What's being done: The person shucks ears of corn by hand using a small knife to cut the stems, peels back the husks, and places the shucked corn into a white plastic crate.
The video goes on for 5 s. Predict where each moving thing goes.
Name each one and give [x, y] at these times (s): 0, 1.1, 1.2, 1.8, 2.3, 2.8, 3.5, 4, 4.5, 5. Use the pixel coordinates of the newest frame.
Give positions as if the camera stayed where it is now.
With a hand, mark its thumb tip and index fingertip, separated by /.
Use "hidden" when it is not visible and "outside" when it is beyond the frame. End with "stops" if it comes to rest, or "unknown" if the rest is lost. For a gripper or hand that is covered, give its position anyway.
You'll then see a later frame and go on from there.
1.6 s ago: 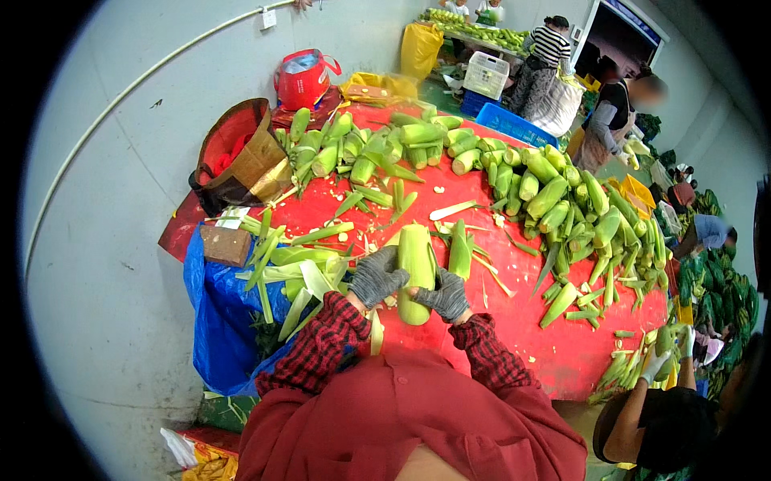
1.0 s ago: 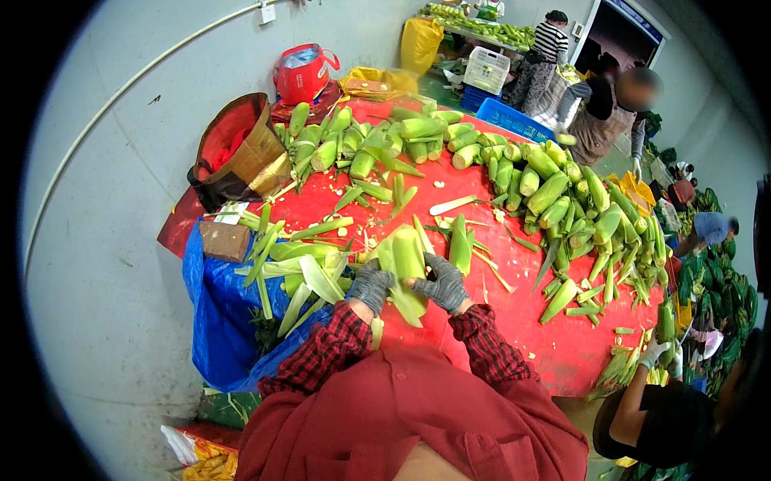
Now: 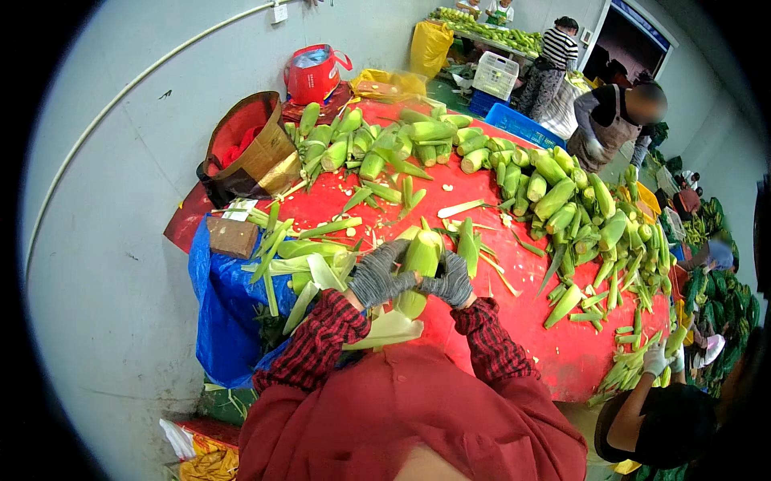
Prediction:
ear of corn: [418, 272] [406, 279] [404, 278] [444, 246] [425, 271] [414, 259] [485, 241] [482, 272] [448, 322] [428, 309]
small knife: hidden hidden hidden [489, 248] [462, 244] [492, 243] [527, 243] [532, 268] [438, 348] [443, 312]
left hand: [413, 275]/[404, 242] [388, 267]/[389, 258] [386, 266]/[387, 257] [312, 248]/[315, 244] [417, 274]/[417, 250] [391, 258]/[392, 248] [320, 258]/[306, 233] [437, 302]/[442, 275] [441, 343]/[461, 296] [432, 336]/[434, 287]
right hand: [413, 277]/[426, 260] [414, 290]/[412, 265] [413, 288]/[414, 264] [470, 241]/[474, 227] [436, 273]/[436, 233] [412, 267]/[418, 237] [506, 237]/[510, 226] [513, 265]/[506, 260] [483, 294]/[451, 288] [460, 325]/[468, 297]

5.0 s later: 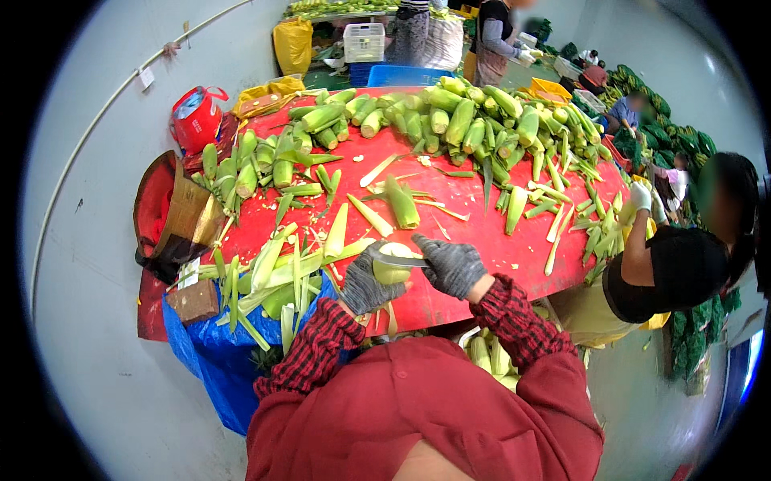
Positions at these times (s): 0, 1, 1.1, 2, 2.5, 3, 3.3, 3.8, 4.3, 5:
ear of corn: [392, 265] [396, 261] [413, 267] [510, 372] [503, 347] hidden hidden hidden hidden hidden
ear of corn: [283, 171] [283, 171] [283, 171] [283, 171] [283, 171] [283, 171] [283, 171] [286, 178] [324, 230] [373, 246]
small knife: [407, 261] hidden hidden hidden hidden hidden [300, 175] [295, 164] [352, 195] [391, 246]
left hand: [409, 288]/[388, 244] [394, 244]/[397, 235] [406, 241]/[413, 238] [402, 286]/[403, 281] [397, 273]/[399, 269] [322, 289]/[322, 288] [317, 307]/[324, 310] [319, 295]/[321, 296] [302, 226]/[316, 215] [350, 232]/[362, 226]
right hand: [428, 265]/[422, 237] [413, 300]/[418, 269] [415, 313]/[421, 283] [497, 399]/[511, 396] [509, 323]/[517, 316] [363, 206]/[363, 198] [299, 188]/[305, 184] [288, 171]/[294, 181] [352, 207]/[348, 202] [397, 248]/[383, 225]

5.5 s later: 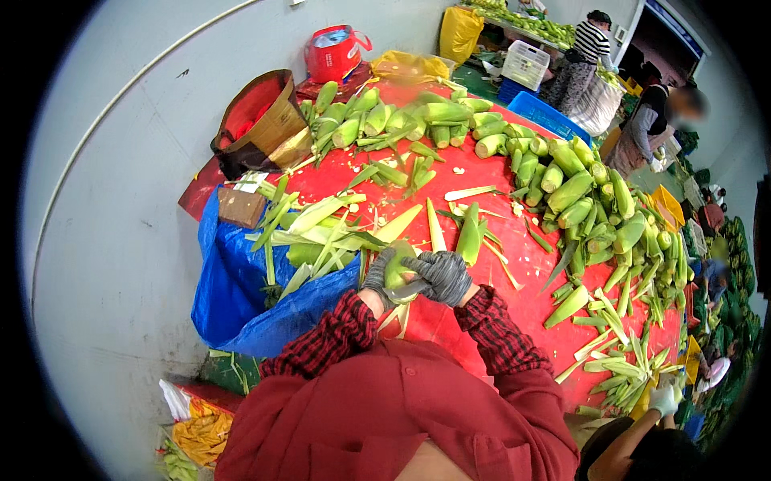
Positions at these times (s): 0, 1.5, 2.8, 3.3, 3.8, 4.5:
ear of corn: [401, 272] [403, 265] [384, 261] [395, 263] [387, 275] [399, 277]
small knife: [412, 289] [440, 246] [471, 231] [424, 268] [437, 274] [408, 284]
left hand: [390, 247]/[406, 249] [412, 260]/[404, 239] [375, 245]/[385, 237] [362, 231]/[365, 220] [402, 274]/[397, 243] [412, 294]/[398, 262]
right hand: [409, 280]/[410, 264] [422, 262]/[425, 267] [447, 249]/[460, 239] [399, 294]/[402, 249] [408, 296]/[406, 271] [423, 290]/[421, 275]

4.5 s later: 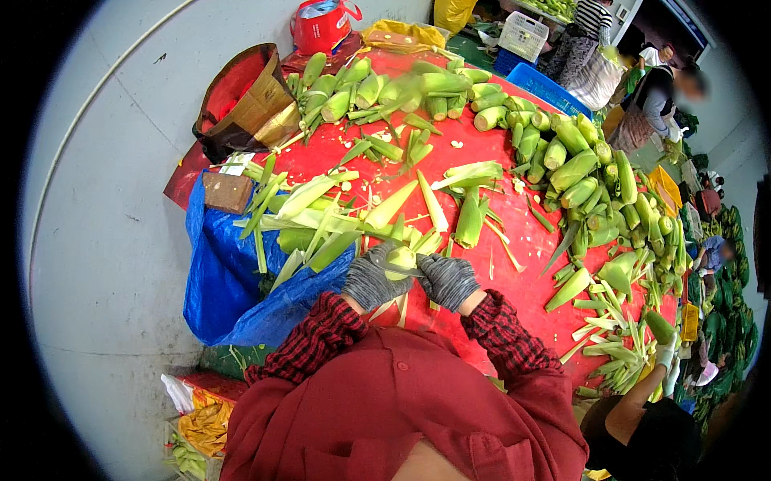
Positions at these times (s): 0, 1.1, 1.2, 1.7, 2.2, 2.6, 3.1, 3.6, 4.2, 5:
ear of corn: [398, 265] [397, 282] [387, 293] [391, 285] [393, 287] [393, 264] [414, 255] [414, 254] [467, 241] [395, 282]
small knife: [407, 271] [413, 281] [409, 282] [408, 282] [426, 266] [418, 263] [435, 254] [446, 244] [496, 257] [401, 291]
left hand: [412, 282]/[396, 247] [413, 301]/[396, 270] [406, 302]/[398, 275] [405, 301]/[391, 273] [406, 299]/[391, 270] [408, 255]/[398, 228] [405, 257]/[401, 237] [389, 247]/[393, 241] [338, 235]/[315, 199] [400, 306]/[400, 278]
right hand: [423, 276]/[420, 260] [426, 283]/[423, 267] [425, 285]/[421, 268] [423, 285]/[421, 270] [435, 277]/[436, 266] [403, 292]/[402, 252] [407, 278]/[415, 240] [422, 264]/[421, 236] [498, 242]/[471, 229] [417, 297]/[423, 274]

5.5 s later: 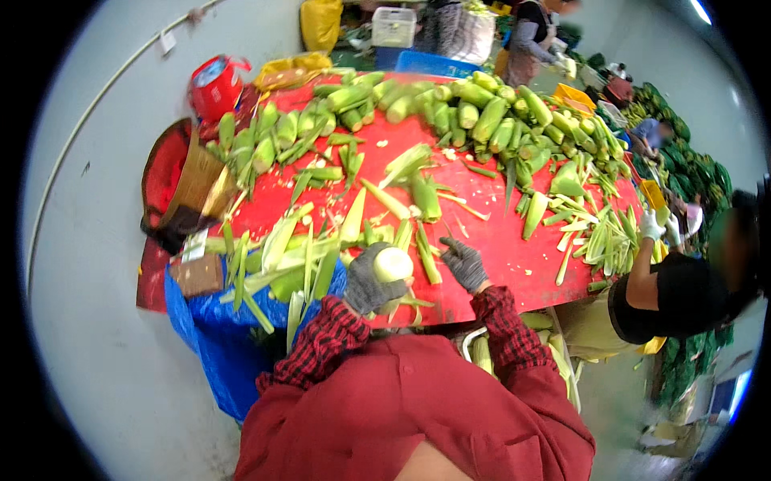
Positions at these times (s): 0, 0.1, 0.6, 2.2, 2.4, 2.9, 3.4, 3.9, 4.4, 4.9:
ear of corn: [392, 267] [393, 275] [479, 331] hidden hidden hidden hidden hidden hidden hidden
ear of corn: [400, 108] [400, 108] [400, 108] [400, 108] [400, 108] [400, 108] [397, 118] [378, 174] [384, 230] [367, 238]
small knife: [451, 237] [431, 243] hidden [475, 206] [443, 157] [433, 160] [420, 164] [405, 169] [396, 249] [384, 240]
left hand: [410, 281]/[392, 247] [394, 259]/[388, 239] [422, 264]/[423, 263] [347, 266]/[349, 265] [335, 279]/[338, 281] [340, 296]/[339, 299] [342, 285]/[338, 292] [350, 178]/[361, 170] [360, 218]/[376, 211] [344, 228]/[356, 221]
right hand: [443, 255]/[444, 241] [426, 278]/[424, 259] [469, 353]/[461, 346] [460, 215]/[454, 215] [432, 168]/[428, 169] [396, 119]/[404, 130] [394, 127]/[398, 139] [407, 182]/[399, 188] [414, 237]/[395, 212] [397, 248]/[381, 224]

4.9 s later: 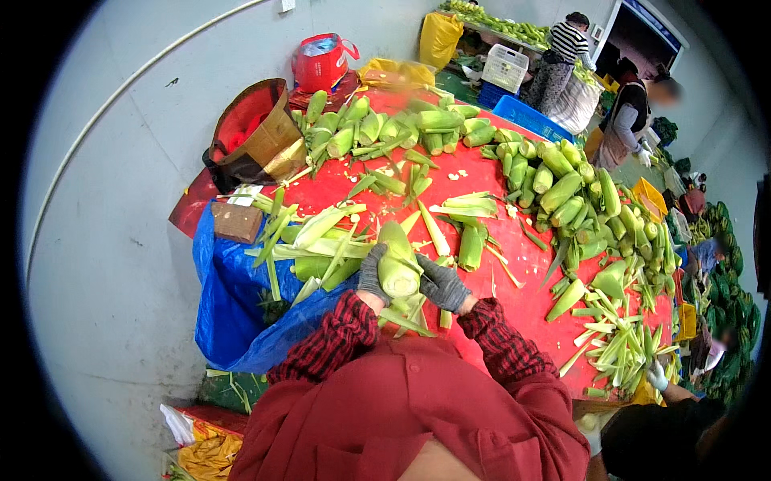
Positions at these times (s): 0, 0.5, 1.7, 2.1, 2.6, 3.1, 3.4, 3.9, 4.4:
ear of corn: [398, 261] [403, 269] [411, 262] [414, 266] [416, 258] [411, 252] [395, 266] [404, 266] [469, 365]
small knife: [414, 268] [421, 277] [438, 254] [453, 244] [442, 254] [468, 235] [498, 223] hidden hidden
left hand: [383, 243]/[397, 241] [390, 252]/[403, 251] [421, 265]/[407, 243] [414, 258]/[411, 245] [425, 273]/[408, 246] [416, 262]/[412, 234] [395, 252]/[408, 244] [389, 239]/[415, 247] [460, 350]/[477, 323]
right hand: [423, 281]/[418, 253] [422, 271]/[418, 263] [425, 274]/[424, 273] [438, 263]/[434, 267] [429, 265]/[433, 263] [442, 262]/[435, 246] [474, 246]/[466, 236] [437, 278]/[446, 260] [481, 362]/[485, 359]

